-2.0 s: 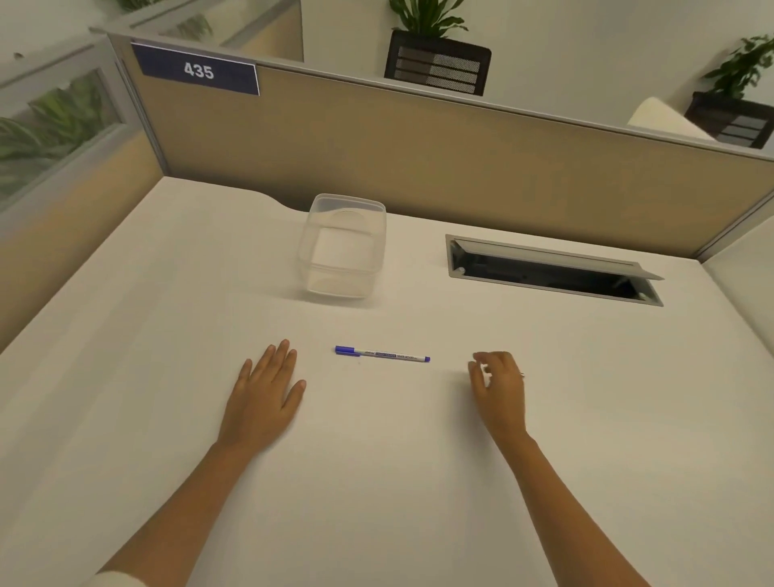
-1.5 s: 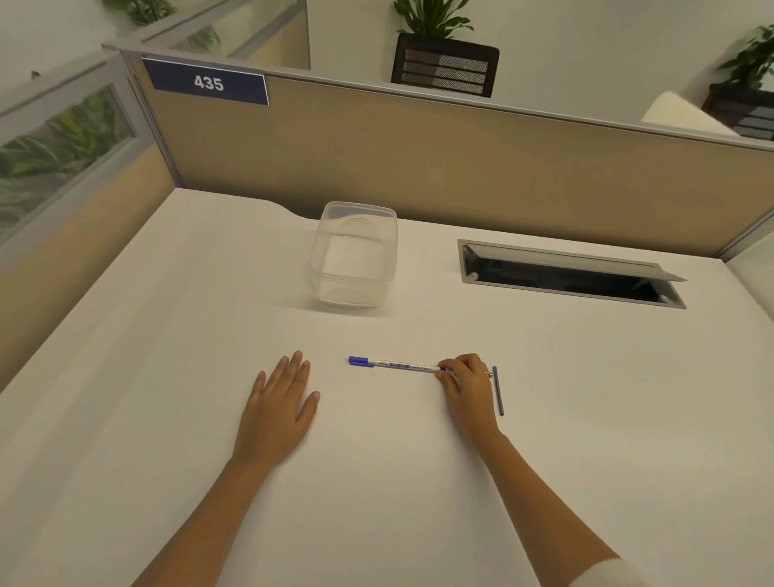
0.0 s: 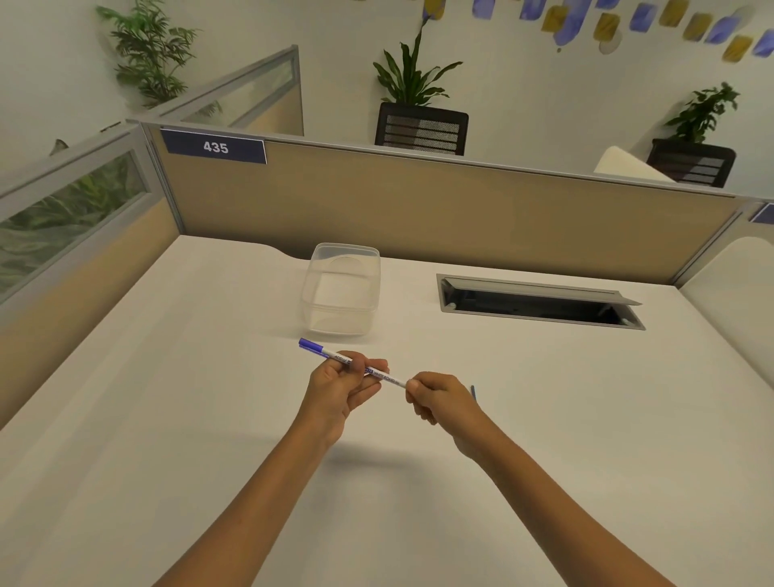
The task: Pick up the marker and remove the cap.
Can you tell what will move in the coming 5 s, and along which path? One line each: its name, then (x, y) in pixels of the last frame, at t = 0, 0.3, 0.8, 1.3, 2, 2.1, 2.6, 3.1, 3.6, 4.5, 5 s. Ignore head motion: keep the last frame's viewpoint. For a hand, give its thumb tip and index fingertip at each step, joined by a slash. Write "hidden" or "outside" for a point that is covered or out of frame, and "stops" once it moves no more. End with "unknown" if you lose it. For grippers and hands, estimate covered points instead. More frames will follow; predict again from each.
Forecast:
left hand: (364, 357)/(369, 362) (368, 358)/(371, 363) (357, 353)/(368, 354) (358, 356)/(369, 357) (362, 350)/(372, 351) (360, 351)/(369, 351) (360, 345)/(371, 346) (357, 348)/(368, 347) (360, 344)/(372, 343) (356, 346)/(366, 344) (357, 347)/(367, 346)
right hand: (411, 383)/(407, 403) (406, 391)/(409, 401) (399, 368)/(415, 392) (400, 369)/(412, 382) (416, 359)/(428, 387) (409, 353)/(410, 393) (412, 353)/(417, 385) (404, 371)/(410, 361) (419, 342)/(423, 385) (410, 354)/(409, 362) (417, 345)/(414, 379)

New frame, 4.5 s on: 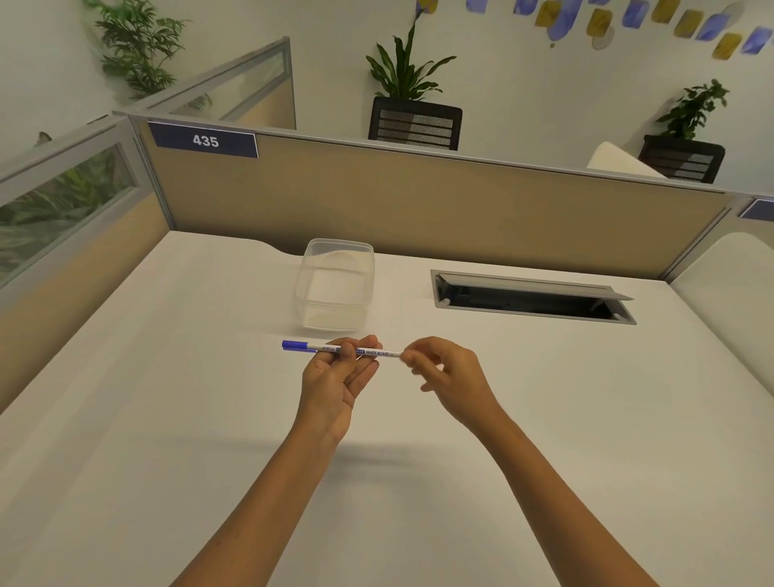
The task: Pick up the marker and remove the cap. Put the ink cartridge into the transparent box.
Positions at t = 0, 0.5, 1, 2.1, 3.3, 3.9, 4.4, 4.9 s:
white marker with blue cap: (347, 351) (349, 352) (345, 354) (341, 354) (333, 354) (318, 387) (318, 392) (348, 350)
small blue end cap: hidden hidden hidden (403, 360) (401, 356) (415, 374) (410, 386) (411, 386)
left hand: (350, 342)/(360, 340) (351, 343)/(361, 342) (349, 345)/(358, 343) (345, 347)/(355, 345) (337, 348)/(346, 346) (325, 385)/(334, 376) (327, 388)/(335, 384) (353, 353)/(356, 358)
right hand: (404, 350)/(403, 358) (411, 341)/(409, 375) (407, 345)/(404, 368) (410, 348)/(404, 366) (408, 356)/(407, 362) (428, 388)/(422, 381) (420, 398)/(421, 391) (419, 397)/(421, 391)

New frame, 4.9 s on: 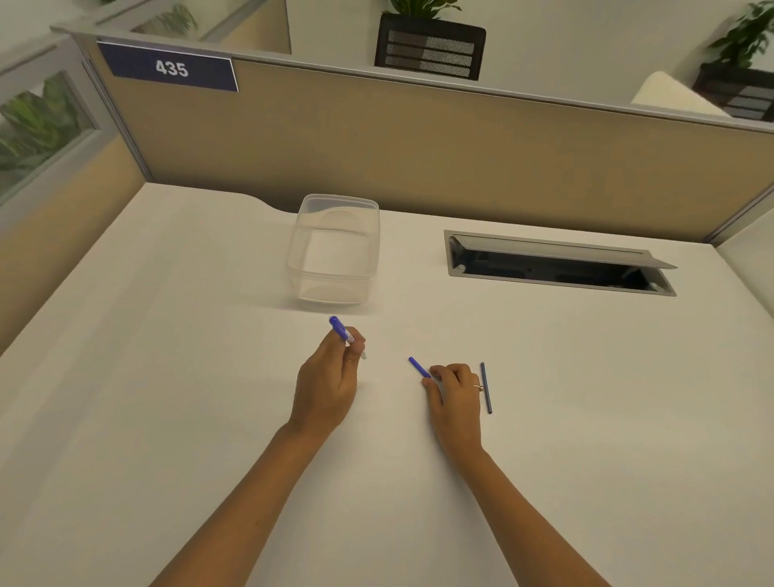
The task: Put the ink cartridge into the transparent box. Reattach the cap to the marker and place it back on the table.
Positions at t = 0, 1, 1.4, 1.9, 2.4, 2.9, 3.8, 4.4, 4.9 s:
white marker with blue cap: (347, 336) (276, 357) (259, 369) (252, 361) (257, 334) (258, 336) (258, 340) (261, 367) (265, 384)
dark blue ink cartridge: hidden (348, 373) (348, 373) (343, 377) (337, 276) (334, 241) (344, 257) stops
left hand: (353, 341)/(357, 345) (283, 347)/(290, 359) (263, 364)/(275, 369) (259, 360)/(268, 357) (265, 334)/(271, 327) (261, 340)/(269, 328) (262, 345)/(270, 333) (268, 368)/(276, 361) (273, 385)/(281, 378)
right hand: (429, 381)/(431, 374) (429, 382)/(431, 375) (432, 375)/(438, 365) (356, 372)/(351, 363) (344, 287)/(343, 287) (338, 243)/(342, 238) (361, 208)/(363, 221) (479, 363)/(494, 363) (486, 401)/(483, 403)

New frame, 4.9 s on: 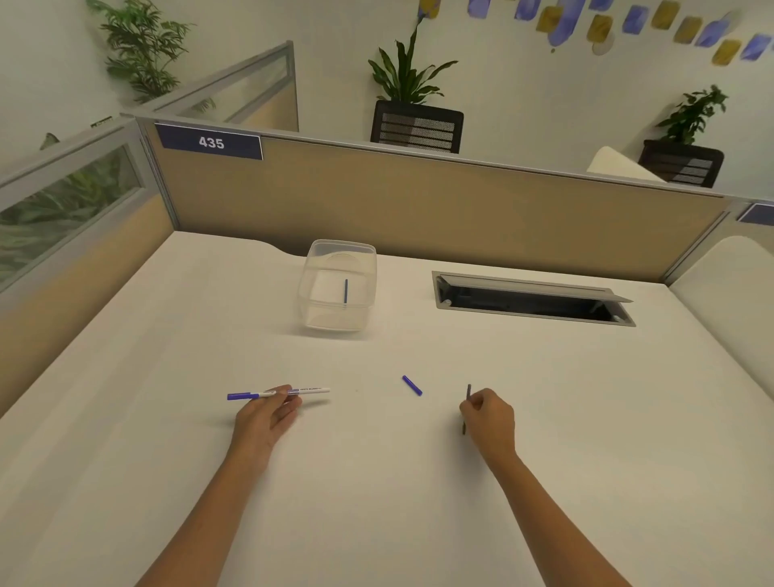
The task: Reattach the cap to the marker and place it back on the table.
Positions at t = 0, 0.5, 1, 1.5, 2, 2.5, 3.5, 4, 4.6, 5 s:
white marker with blue cap: (278, 393) (340, 376) (356, 366) (345, 370) (329, 390) (333, 391) (334, 393) (347, 386) (350, 373) (351, 369)
small blue end cap: (411, 385) (411, 385) (411, 385) (411, 385) (409, 384) (389, 389) (390, 388) (406, 387) (408, 378) (410, 375)
dark blue ink cartridge: (467, 409) (431, 360) (431, 346) hidden hidden hidden hidden hidden hidden hidden
left hand: (285, 395)/(292, 389) (344, 379)/(351, 372) (360, 369)/(369, 363) (348, 370)/(358, 366) (335, 392)/(342, 385) (335, 392)/(345, 388) (336, 394)/(345, 392) (349, 385)/(359, 383) (352, 369)/(363, 367) (352, 365)/(362, 363)
right hand: (470, 409)/(468, 412) (436, 361)/(437, 357) (428, 345)/(453, 333) (430, 355)/(428, 352) (414, 390)/(415, 389) (399, 393)/(391, 394) (403, 394)/(394, 385) (414, 373)/(407, 389) (409, 376)/(405, 379) (417, 374)/(410, 379)

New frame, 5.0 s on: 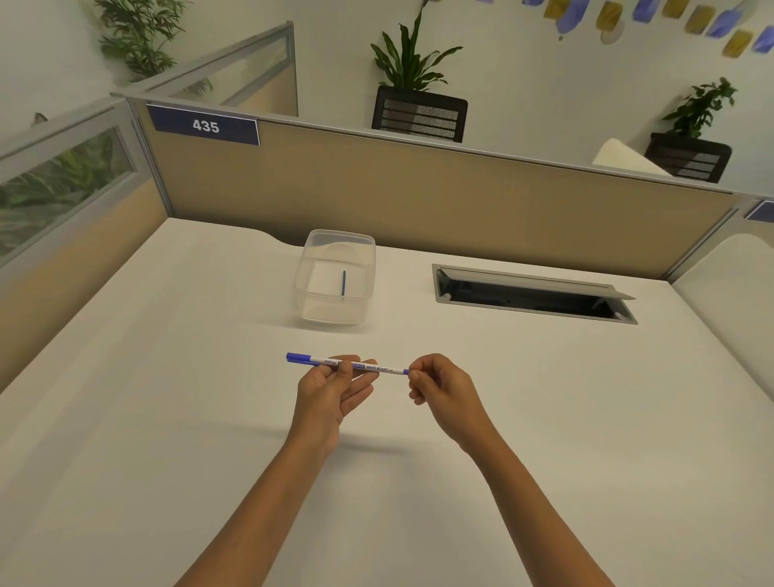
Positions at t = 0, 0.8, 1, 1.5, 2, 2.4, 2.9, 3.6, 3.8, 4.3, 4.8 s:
white marker with blue cap: (347, 364) (350, 361) (351, 360) (351, 357) (354, 359) (353, 352) (356, 359) (360, 362) (368, 366) (378, 372) (377, 378)
left hand: (348, 361)/(358, 359) (351, 356)/(362, 354) (352, 356)/(363, 354) (353, 354)/(363, 352) (355, 355)/(367, 352) (357, 348)/(365, 347) (356, 355)/(367, 352) (363, 360)/(373, 356) (369, 361)/(376, 358) (333, 372)/(337, 367) (338, 378)/(336, 380)
right hand: (415, 371)/(408, 376) (419, 364)/(411, 380) (419, 368)/(411, 372) (414, 360)/(406, 376) (420, 368)/(413, 370) (415, 363)/(407, 373) (416, 367)/(410, 367) (417, 371)/(414, 367) (424, 371)/(420, 369) (430, 379)/(426, 372) (421, 383)/(417, 379)

